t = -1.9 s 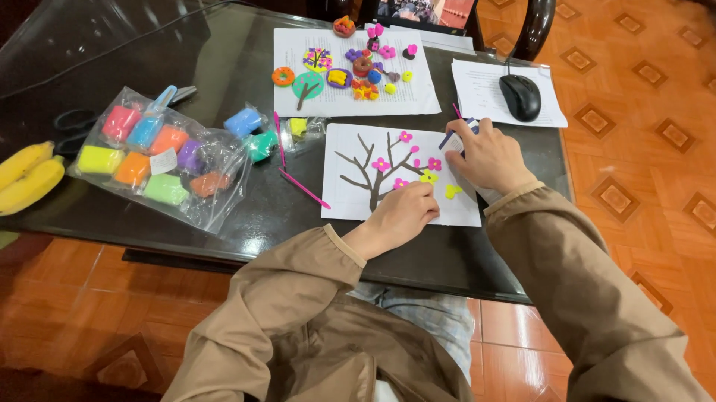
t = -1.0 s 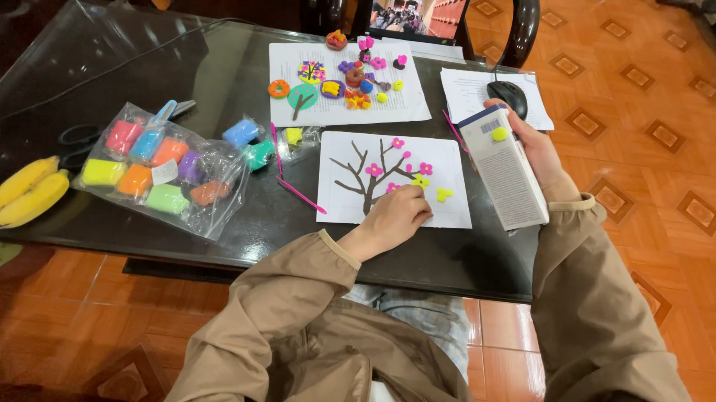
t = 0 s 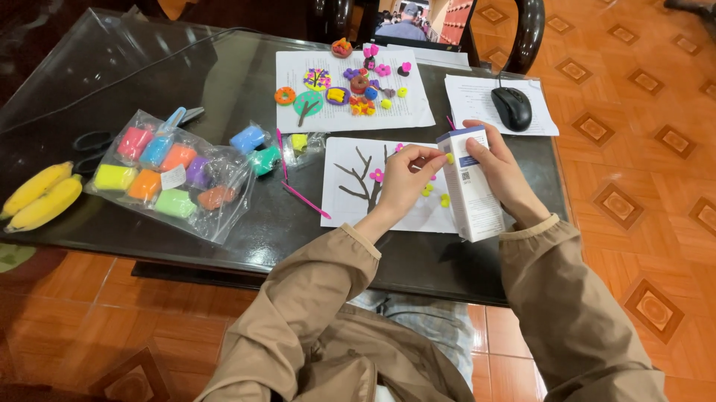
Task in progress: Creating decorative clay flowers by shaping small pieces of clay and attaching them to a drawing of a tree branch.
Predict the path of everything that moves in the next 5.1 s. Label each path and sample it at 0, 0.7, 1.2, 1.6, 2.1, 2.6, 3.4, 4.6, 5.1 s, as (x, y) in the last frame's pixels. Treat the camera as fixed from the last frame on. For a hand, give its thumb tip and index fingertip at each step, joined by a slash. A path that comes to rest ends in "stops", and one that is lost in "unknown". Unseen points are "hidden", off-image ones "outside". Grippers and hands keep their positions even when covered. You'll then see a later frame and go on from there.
white and blue cardboard box: (471, 184) (535, 190) stops
small yellow clay piece: (450, 159) (455, 163) (457, 169) (452, 170) (456, 172) hidden hidden hidden (453, 173)
left hand: (447, 160)/(444, 155) (448, 164)/(445, 159) (454, 167)/(451, 160) (448, 169)/(448, 167) (452, 172)/(454, 173) stops
right hand: (470, 139)/(466, 121) (480, 156)/(482, 153) (456, 168)/(454, 171) (450, 175)/(460, 159) (452, 177)/(458, 163) (454, 176)/(458, 165) (451, 177)/(455, 166) (453, 178)/(454, 169) (457, 175)/(458, 168)

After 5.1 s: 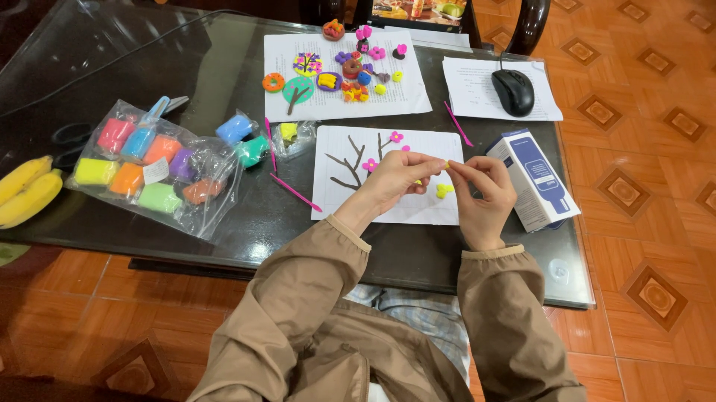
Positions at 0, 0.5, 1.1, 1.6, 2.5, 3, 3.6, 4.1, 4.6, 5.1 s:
small yellow clay piece: (446, 165) (447, 164) (444, 166) (448, 166) (412, 200) stops
pink plastic sculpting tool: (295, 192) (295, 192) (295, 192) (295, 192) (295, 192) (295, 192) (446, 175) (442, 204) (437, 206) (435, 208)
left hand: (443, 165)/(444, 164) (440, 166)/(443, 163) (440, 165)/(440, 161) (442, 169)/(445, 160) (352, 138)/(354, 136) (203, 155)/(210, 144) (362, 210)/(370, 204) (397, 217)/(406, 206) stops
right hand: (452, 167)/(453, 159) (453, 167)/(455, 157) (453, 166)/(453, 157) (454, 163)/(454, 160) (417, 196)/(420, 194) (327, 195)/(327, 192) (418, 195)/(422, 188) (424, 200)/(424, 193) (420, 202)/(421, 193) (419, 203)/(418, 195)

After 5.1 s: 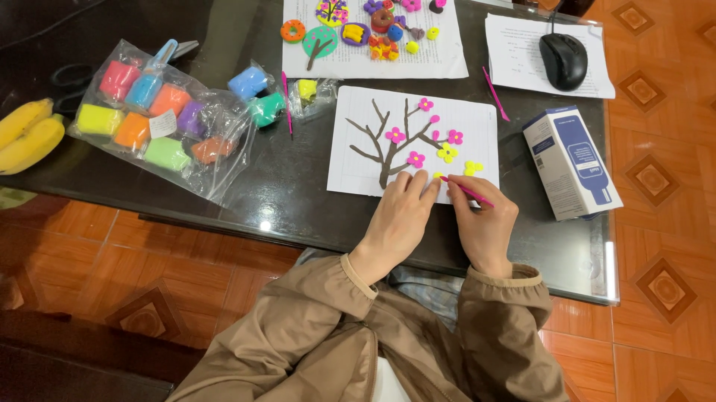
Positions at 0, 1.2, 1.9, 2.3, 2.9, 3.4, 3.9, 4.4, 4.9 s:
pink plastic sculpting tool: (468, 191) (465, 194) (465, 196) (468, 196) (465, 197) (465, 198) (463, 199) (464, 199) (517, 196)
right hand: (449, 183)/(449, 175) (449, 185)/(447, 177) (451, 186)/(450, 179) (453, 185)/(452, 178) (450, 187)/(448, 180) (451, 188)/(448, 181) (450, 187)/(448, 180) (450, 187)/(448, 180) (496, 180)/(490, 178)

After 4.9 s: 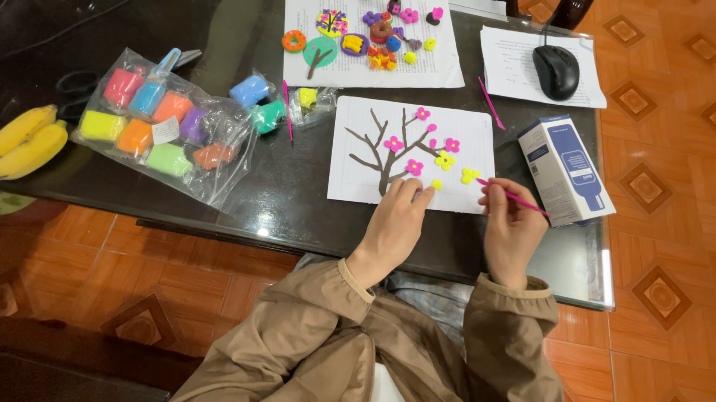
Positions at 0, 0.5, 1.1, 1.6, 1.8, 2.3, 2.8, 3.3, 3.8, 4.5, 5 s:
small yellow clay piece: (436, 184) (436, 184) (451, 188) (482, 178) (486, 177) (499, 175) (490, 186) (485, 180) stops
pink plastic sculpting tool: (512, 197) (516, 170) stops
left hand: (418, 201)/(430, 191) (426, 190)/(429, 190) (447, 183)/(447, 182) (470, 180)/(469, 181) (480, 181)/(481, 179) (491, 180)/(488, 177) (483, 184)/(483, 182) (461, 180)/(462, 177) (459, 177)/(461, 179) (465, 178)/(462, 180) (465, 181)/(472, 183)
right hand: (492, 184)/(487, 183) (509, 192)/(516, 199) (484, 188)/(497, 188) (495, 188)/(496, 185) (487, 188)/(490, 185) (505, 181)/(502, 181) (499, 182)/(501, 184) (498, 180)/(498, 183) (496, 184)/(494, 186) (495, 186)/(489, 194) (492, 187)/(489, 192)

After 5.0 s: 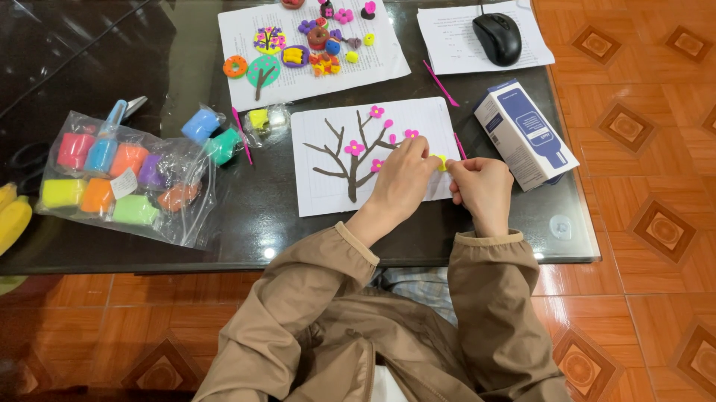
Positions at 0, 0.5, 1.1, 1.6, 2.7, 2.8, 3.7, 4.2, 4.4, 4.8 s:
pink plastic sculpting tool: (460, 147) (459, 149) (444, 144) (452, 157) (459, 172) (460, 172) (457, 167) (488, 154) (481, 160) (477, 162)
right hand: (451, 167)/(451, 172) (464, 161)/(470, 159) (446, 153)/(449, 152) (442, 160)/(446, 156) (450, 170)/(449, 164) (451, 168)/(450, 163) (450, 160)/(447, 155) (484, 141)/(463, 135) (469, 147)/(453, 155) (457, 154)/(453, 155)

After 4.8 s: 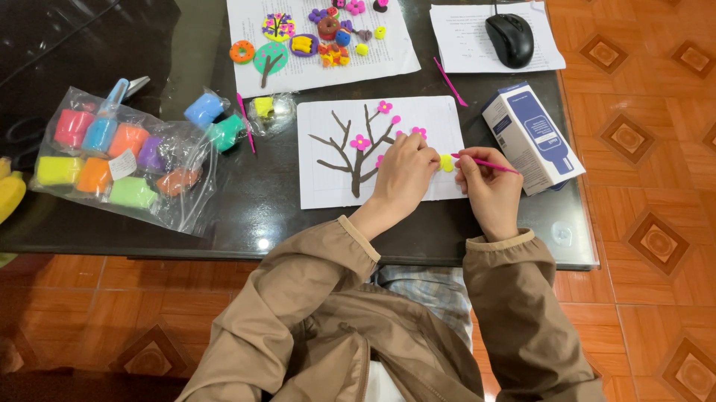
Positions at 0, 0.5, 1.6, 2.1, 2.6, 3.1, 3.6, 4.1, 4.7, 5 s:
pink plastic sculpting tool: (486, 163) (485, 161) (486, 161) (500, 158) (375, 188) (341, 180) (309, 172) (279, 165) stops
left hand: (435, 165)/(433, 163) (434, 168)/(432, 163) (435, 169)/(432, 165) (436, 167)/(433, 163) (277, 168)/(279, 166) (173, 198)/(153, 185) (180, 196)/(157, 182) (194, 209)/(163, 189) (222, 176)/(198, 155) (190, 172)/(180, 163)
right hand: (464, 154)/(460, 155) (465, 156)/(458, 156) (466, 157)/(458, 156) (482, 151)/(473, 149) (368, 171)/(356, 164) (221, 169)/(219, 163) (211, 170)/(211, 171) (170, 160)/(190, 161) (273, 215)/(265, 214) (284, 218)/(275, 215)

